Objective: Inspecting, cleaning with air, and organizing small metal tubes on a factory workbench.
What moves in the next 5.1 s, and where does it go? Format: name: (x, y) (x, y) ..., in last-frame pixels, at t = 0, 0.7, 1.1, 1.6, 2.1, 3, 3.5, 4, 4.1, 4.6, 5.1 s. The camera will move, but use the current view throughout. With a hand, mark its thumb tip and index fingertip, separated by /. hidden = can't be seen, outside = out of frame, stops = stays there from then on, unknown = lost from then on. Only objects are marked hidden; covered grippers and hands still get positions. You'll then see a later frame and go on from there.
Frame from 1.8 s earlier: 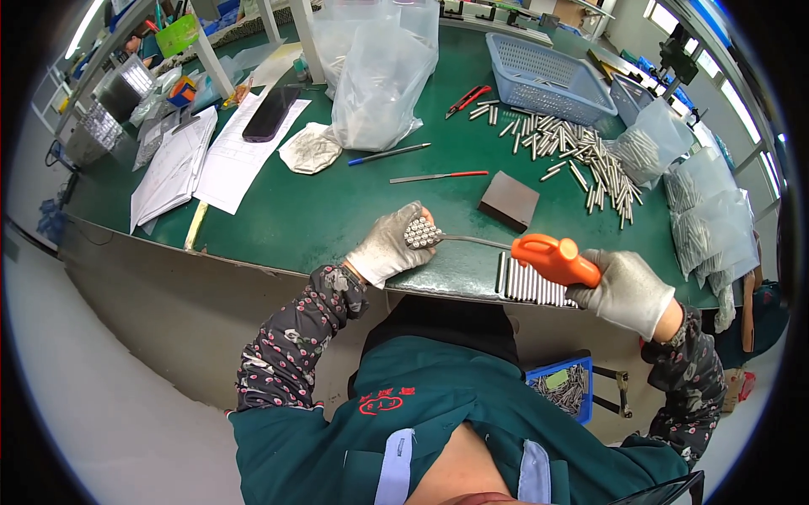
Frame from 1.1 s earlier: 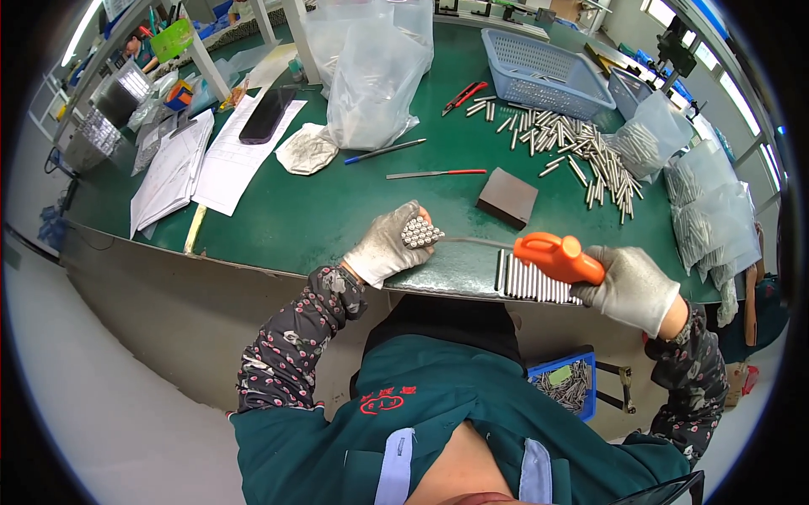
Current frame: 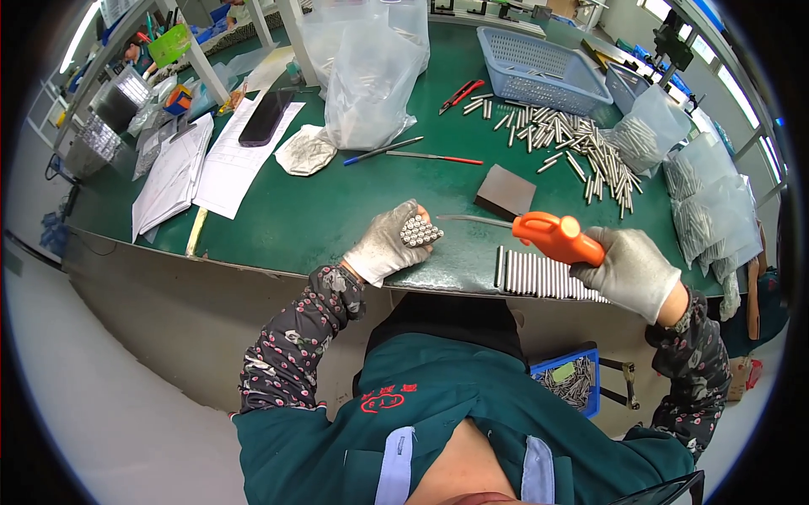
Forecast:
bundle of small metal tubes: (421, 231) (420, 232) (421, 232) (421, 233) (420, 235) (412, 237) (392, 240) (394, 239) (395, 238) (407, 234) (406, 226)
orange air blow gun: (554, 236) (530, 239) (527, 235) (534, 245) (536, 248) (624, 201) (661, 222) (645, 232) (644, 232) (652, 233) (652, 233)
left hand: (432, 253)/(427, 229) (428, 253)/(422, 222) (429, 254)/(423, 221) (430, 254)/(424, 223) (427, 257)/(423, 228) (422, 262)/(419, 231) (404, 264)/(400, 230) (405, 263)/(402, 229) (408, 264)/(404, 228) (418, 262)/(415, 228) (427, 253)/(421, 210)
right hand: (575, 276)/(580, 260) (555, 270)/(560, 254) (554, 262)/(562, 252) (562, 274)/(566, 258) (563, 273)/(569, 262) (624, 219)/(627, 220) (653, 231)/(650, 238) (641, 245)/(652, 241) (642, 245)/(653, 241) (529, 233)/(528, 211) (418, 237)/(421, 228)

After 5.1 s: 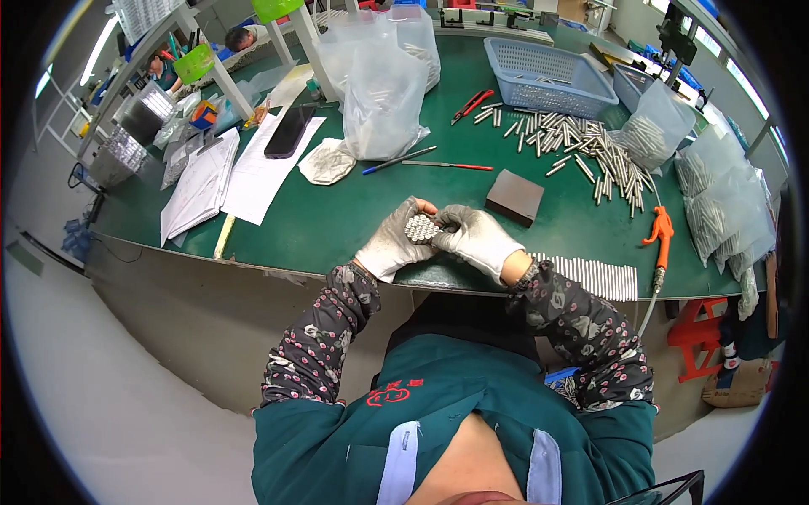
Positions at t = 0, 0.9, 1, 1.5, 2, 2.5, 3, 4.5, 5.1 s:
brown sanding block: (514, 197) (514, 197) (514, 197) (514, 197) (514, 197) (514, 197) (514, 197) (484, 174) (493, 187)
right hand: (433, 239)/(436, 230) (435, 243)/(438, 227) (435, 244)/(437, 228) (433, 238)/(431, 223) (430, 236)/(430, 222) (430, 235)/(431, 221) (434, 240)/(437, 223) (467, 195)/(478, 176) (494, 207)/(501, 180)

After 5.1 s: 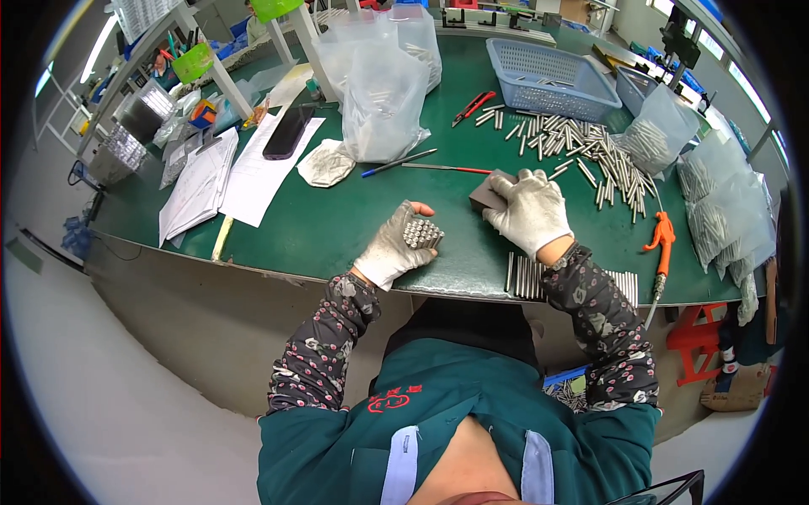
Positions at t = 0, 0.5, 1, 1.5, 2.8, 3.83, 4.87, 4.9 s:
brown sanding block: (493, 192) (507, 204) (507, 204) (507, 204) (507, 204) (465, 200) (492, 183) (495, 183)
left hand: (436, 260)/(431, 217) (433, 259)/(432, 214) (431, 265)/(422, 196) (426, 265)/(401, 185) (428, 261)/(416, 188) (431, 257)/(422, 232) stops
right hand: (494, 213)/(502, 185) (436, 246)/(442, 223) (425, 246)/(431, 224) (417, 239)/(417, 224) (438, 244)/(429, 228) (455, 236)/(445, 201) (493, 207)/(474, 183) (498, 208)/(482, 182)

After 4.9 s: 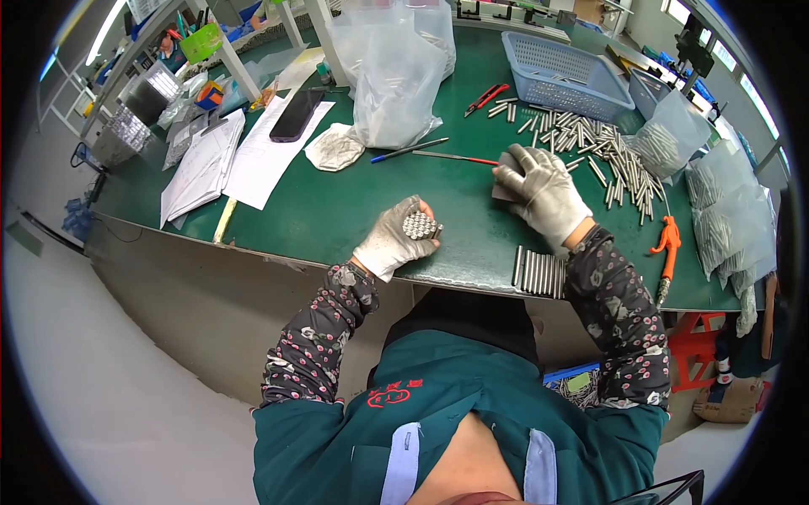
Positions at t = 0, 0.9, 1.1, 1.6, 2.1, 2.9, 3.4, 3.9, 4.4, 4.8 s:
brown sanding block: (508, 175) (539, 193) stops
thin red-handled metal file: (458, 158) (446, 181) (448, 161) (459, 218) (458, 221) (471, 210) (460, 208) (461, 207) (484, 170) (467, 225)
right hand: (508, 201)/(493, 173) (464, 168)/(460, 164) (469, 168)/(456, 162) (464, 222)/(478, 214) (464, 222)/(484, 212) (478, 210)/(499, 200) (467, 211)/(488, 196) (470, 207)/(490, 192) (486, 174)/(497, 172) (453, 238)/(449, 236)

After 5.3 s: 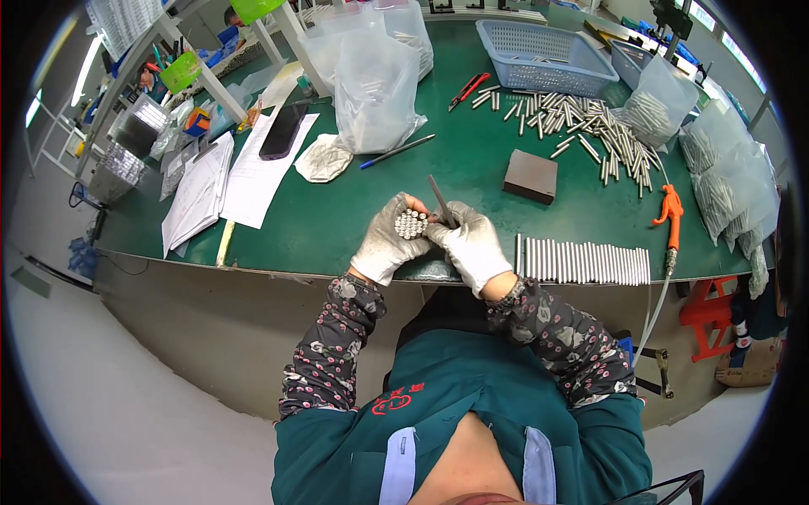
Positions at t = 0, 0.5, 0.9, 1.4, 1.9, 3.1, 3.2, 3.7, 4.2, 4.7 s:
thin red-handled metal file: (447, 215) (457, 234) (442, 244) (438, 270) (430, 271) (452, 277) (457, 271) (464, 267) (466, 262) (450, 227)
left hand: (433, 244)/(425, 216) (432, 244)/(420, 220) (431, 242)/(418, 220) (432, 243)/(417, 222) (428, 240)/(418, 221) (425, 249)/(417, 223) (426, 249)/(419, 221) (433, 251)/(426, 192) (431, 253)/(421, 182) (433, 252)/(419, 179)
right hand: (427, 228)/(428, 223) (453, 227)/(440, 234) (439, 239)/(432, 234) (430, 242)/(429, 226) (431, 234)/(425, 221) (437, 245)/(433, 232) (441, 241)/(437, 227) (446, 235)/(442, 230) (449, 234)/(446, 232) (453, 225)/(448, 219)

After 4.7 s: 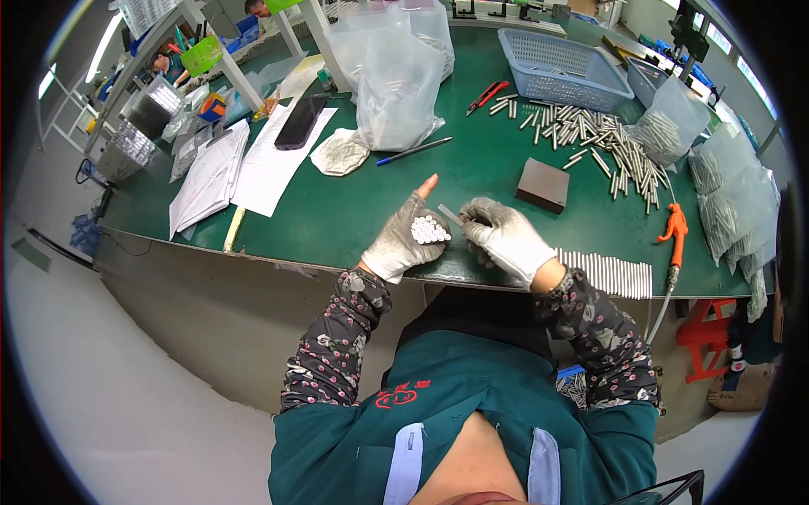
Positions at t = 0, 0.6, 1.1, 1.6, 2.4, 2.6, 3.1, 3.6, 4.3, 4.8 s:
bundle of small metal tubes: (429, 230) (429, 233) (431, 232) (430, 228) (429, 221) (430, 220) (428, 224) (422, 224) (444, 235) (432, 245)
thin red-handled metal file: (464, 227) (467, 204) (452, 219) (473, 179) (481, 191) stops
left hand: (443, 252)/(434, 179) (443, 256)/(439, 184) (445, 255)/(432, 178) (444, 252)/(423, 172) (444, 245)/(422, 170) (439, 242)/(423, 166) (440, 250)/(420, 171) (444, 242)/(410, 162) (460, 254)/(439, 192) (447, 263)/(438, 197)
right hand: (465, 227)/(460, 221) (467, 205)/(473, 203) (454, 214)/(464, 206) (477, 182)/(487, 180) (492, 186)/(479, 164) (521, 197)/(527, 153) (535, 212)/(542, 166) (422, 214)/(426, 205) (444, 211)/(442, 194) (512, 91)/(517, 87)

